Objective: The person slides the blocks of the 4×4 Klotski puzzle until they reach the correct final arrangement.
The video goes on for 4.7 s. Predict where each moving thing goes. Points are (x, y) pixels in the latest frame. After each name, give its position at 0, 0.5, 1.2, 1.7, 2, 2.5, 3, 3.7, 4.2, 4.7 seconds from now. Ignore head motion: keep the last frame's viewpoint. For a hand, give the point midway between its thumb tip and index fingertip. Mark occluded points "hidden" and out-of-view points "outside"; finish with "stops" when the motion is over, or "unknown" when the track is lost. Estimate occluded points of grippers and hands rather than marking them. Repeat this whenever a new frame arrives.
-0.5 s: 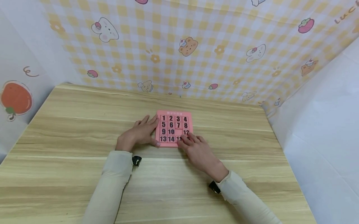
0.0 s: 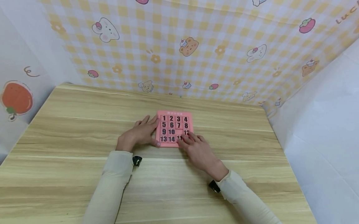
right hand: (180, 145) (178, 143) (179, 141) (179, 139) (179, 139) (179, 139) (183, 142) (188, 145) stops

